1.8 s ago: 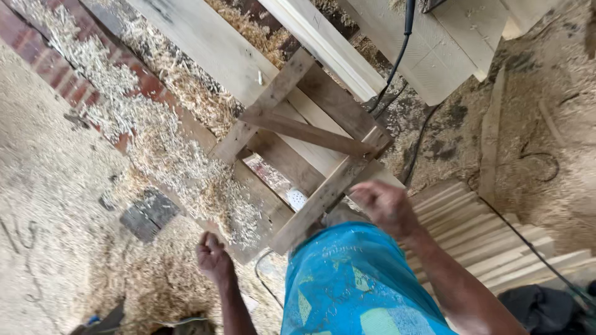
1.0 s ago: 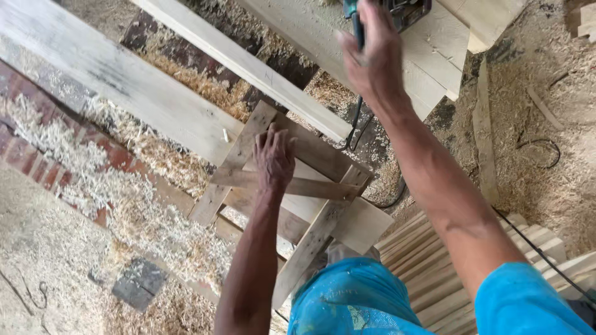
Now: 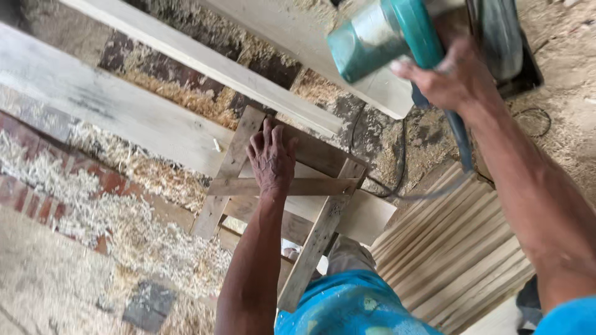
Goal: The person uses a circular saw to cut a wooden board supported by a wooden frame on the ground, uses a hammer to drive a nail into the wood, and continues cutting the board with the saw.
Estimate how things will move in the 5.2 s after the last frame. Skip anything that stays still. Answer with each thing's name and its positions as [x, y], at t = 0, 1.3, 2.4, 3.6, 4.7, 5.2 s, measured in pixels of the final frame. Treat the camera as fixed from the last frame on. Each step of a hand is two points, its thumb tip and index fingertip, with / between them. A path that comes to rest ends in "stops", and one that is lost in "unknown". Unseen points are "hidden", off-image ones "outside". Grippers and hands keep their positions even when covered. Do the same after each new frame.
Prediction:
teal circular saw: [438, 42] outside outside outside outside [379, 334]
left hand: [296, 141]/[281, 127] outside/[249, 324] [294, 334]/[295, 311] outside unknown
right hand: [400, 66]/[408, 47] outside outside outside outside outside

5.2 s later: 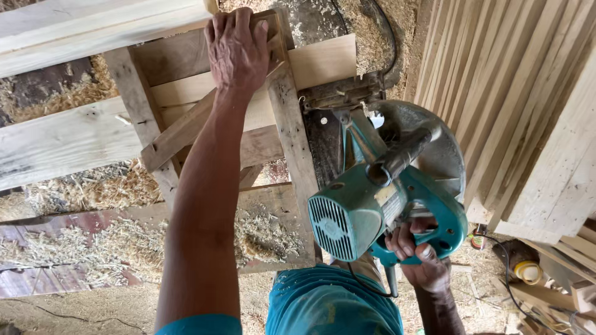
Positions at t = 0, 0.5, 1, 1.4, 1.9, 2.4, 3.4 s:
teal circular saw: [391, 181] [378, 177] [385, 158] [389, 149] [381, 155] stops
left hand: [260, 21]/[253, 22] [257, 20]/[248, 21] [243, 12]/[236, 11] [245, 17]/[238, 9] [252, 22]/[247, 23] [261, 31]/[253, 28] [254, 13]/[259, 34]
right hand: [429, 250]/[413, 229] [414, 246]/[404, 227] [424, 231]/[412, 210] [422, 222]/[415, 198] [423, 225]/[409, 206] [417, 227]/[402, 206] [418, 221]/[396, 208]

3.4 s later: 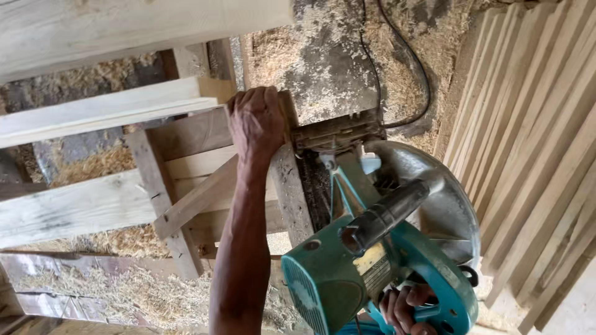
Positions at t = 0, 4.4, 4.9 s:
teal circular saw: [384, 233] [357, 176] [491, 118]
left hand: [269, 83]/[274, 97] [277, 97]/[279, 94] [272, 72]/[270, 91]
right hand: [421, 314]/[398, 296] [435, 219]/[402, 198] [559, 154]/[530, 146]

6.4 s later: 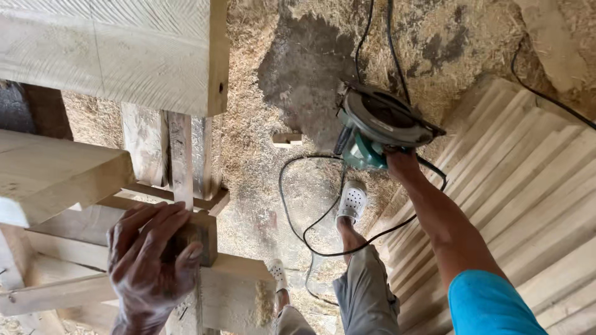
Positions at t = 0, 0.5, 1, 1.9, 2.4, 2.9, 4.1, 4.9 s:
teal circular saw: [382, 124] [389, 134] [380, 117] stops
left hand: [195, 240]/[181, 212] [202, 224]/[185, 200] [197, 278]/[193, 271] outside outside outside outside outside
right hand: [390, 161]/[383, 148] [385, 173]/[390, 155] [390, 261]/[392, 256] outside outside unknown

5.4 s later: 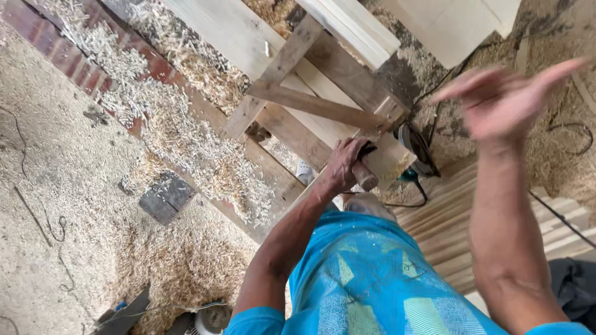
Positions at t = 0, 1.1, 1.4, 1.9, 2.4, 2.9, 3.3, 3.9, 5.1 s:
wooden frame with diagonal brace: [319, 108] [319, 108] [319, 108] [319, 108] [319, 108] [314, 84] [303, 65] [248, 136] [160, 140]
claw hammer: [362, 169] [299, 30] [265, 58] [274, 40] [305, 57] [319, 165] [211, 174] [191, 261] [154, 222]
pale wooden board with dark knot: [237, 33] [237, 33] [237, 33] [237, 33] [237, 33] [237, 33] [203, 11] [214, 12] outside
left hand: [368, 165]/[371, 139] [293, 56]/[281, 37] [293, 46]/[278, 27] [288, 46]/[281, 33] [299, 78]/[289, 66] [338, 169]/[334, 149] [261, 152]/[271, 151] [227, 229]/[228, 229] [170, 181]/[176, 180]
right hand: [544, 81]/[450, 107] outside outside outside/[345, 5] [430, 109]/[408, 118] [417, 104]/[390, 113] [389, 113]/[386, 116] [369, 122]/[373, 116] [372, 35]/[371, 53]

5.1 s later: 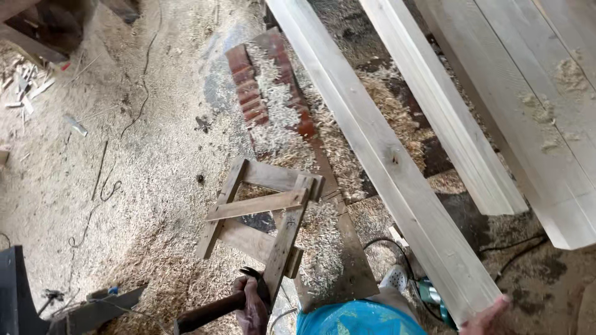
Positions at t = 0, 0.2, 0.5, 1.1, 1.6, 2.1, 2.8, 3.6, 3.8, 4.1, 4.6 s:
wooden frame with diagonal brace: [259, 207] [256, 195] [272, 190] [278, 177] [292, 171] [327, 203] [423, 254] [464, 283] [472, 275] [478, 279] [476, 305]
claw hammer: [219, 307] [224, 290] [274, 261] [256, 255] [242, 251] [255, 281] [294, 304] [354, 291] [366, 297] [331, 283] [374, 192]
pale wooden board with dark knot: [377, 144] [372, 139] [358, 94] [378, 85] stops
long pale wooden board: [442, 107] [442, 107] [442, 107] [459, 140] [427, 128] [413, 130] [459, 210] [484, 212] stops
left hand: [253, 278]/[257, 280] [254, 262]/[256, 261] [258, 243]/[259, 242] [268, 241]/[268, 238] [261, 236]/[259, 234] [275, 263]/[270, 260] [329, 291]/[330, 282] [386, 310]/[385, 310] [394, 323]/[390, 321] [369, 299]/[369, 295] [372, 201]/[367, 197]
right hand: [494, 288]/[481, 294] [475, 267]/[466, 275] [451, 243]/[451, 251] [506, 233]/[534, 232] [439, 257]/[487, 253] [452, 248]/[449, 241] outside [398, 326]/[402, 325] [412, 329]/[409, 326] outside outside

